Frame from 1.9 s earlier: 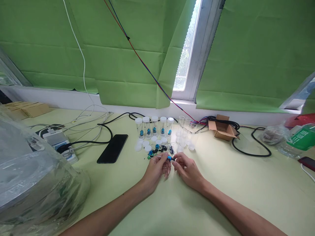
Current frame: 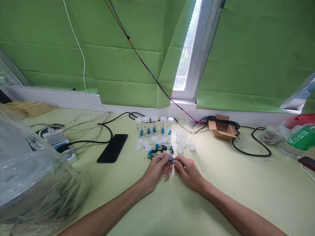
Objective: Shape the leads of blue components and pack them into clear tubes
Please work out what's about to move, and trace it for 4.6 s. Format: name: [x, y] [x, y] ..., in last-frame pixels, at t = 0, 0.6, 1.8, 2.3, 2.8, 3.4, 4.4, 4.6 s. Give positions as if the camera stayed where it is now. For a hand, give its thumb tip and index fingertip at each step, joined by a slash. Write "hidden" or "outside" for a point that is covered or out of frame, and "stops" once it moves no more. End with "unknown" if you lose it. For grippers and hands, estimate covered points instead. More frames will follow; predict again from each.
right hand: [175, 161]/[176, 169] [175, 159]/[178, 173] [176, 160]/[178, 173] [175, 159]/[174, 164] [174, 161]/[172, 163] [175, 159]/[178, 172] [174, 161]/[175, 168] [175, 160]/[177, 171]

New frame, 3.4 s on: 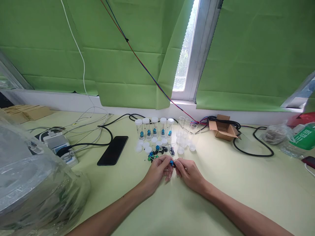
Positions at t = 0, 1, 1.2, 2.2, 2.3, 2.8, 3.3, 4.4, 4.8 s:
right hand: [176, 161]/[179, 174] [175, 163]/[175, 170] [175, 162]/[178, 172] [174, 164]/[173, 166] [174, 164]/[174, 168] [175, 162]/[177, 173] [174, 163]/[173, 165] [175, 161]/[177, 173] [173, 165]/[172, 163]

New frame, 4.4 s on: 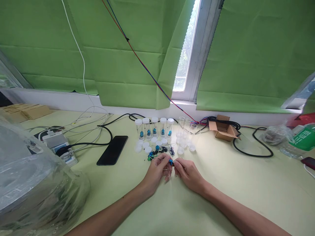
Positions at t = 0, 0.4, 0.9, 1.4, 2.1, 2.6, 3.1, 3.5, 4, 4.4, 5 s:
right hand: [175, 161]/[177, 173] [173, 165]/[172, 163] [175, 163]/[177, 172] [175, 161]/[175, 170] [174, 164]/[173, 167] [175, 161]/[177, 172] [174, 165]/[172, 165] [174, 162]/[176, 172] [173, 164]/[172, 165] [174, 163]/[173, 167] [174, 163]/[174, 169]

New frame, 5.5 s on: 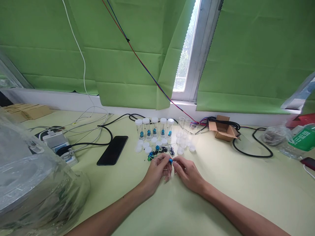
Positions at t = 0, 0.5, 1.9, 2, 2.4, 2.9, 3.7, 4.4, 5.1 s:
right hand: [174, 163]/[173, 167] [174, 164]/[173, 167] [173, 164]/[172, 166] [173, 166]/[172, 163] [174, 164]/[174, 168] [175, 162]/[176, 172] [174, 164]/[177, 173] [173, 165]/[172, 164] [175, 161]/[177, 174]

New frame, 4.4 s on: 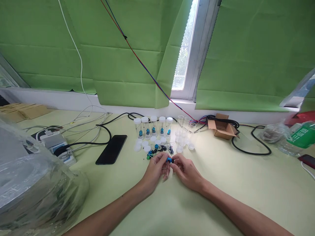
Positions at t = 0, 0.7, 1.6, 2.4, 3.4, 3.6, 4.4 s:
right hand: [172, 164]/[171, 163] [174, 160]/[176, 172] [174, 161]/[175, 170] [172, 164]/[172, 162] [172, 164]/[171, 163] [172, 164]/[171, 164] [174, 161]/[176, 173]

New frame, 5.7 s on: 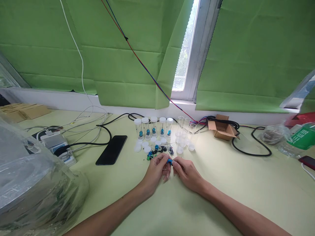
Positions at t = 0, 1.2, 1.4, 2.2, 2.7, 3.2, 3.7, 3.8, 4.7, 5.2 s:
right hand: [174, 162]/[175, 171] [175, 161]/[177, 173] [173, 164]/[172, 164] [174, 162]/[174, 170] [173, 164]/[172, 163] [174, 162]/[175, 171] [173, 164]/[172, 164] [173, 164]/[173, 167] [173, 164]/[172, 165] [172, 164]/[172, 164]

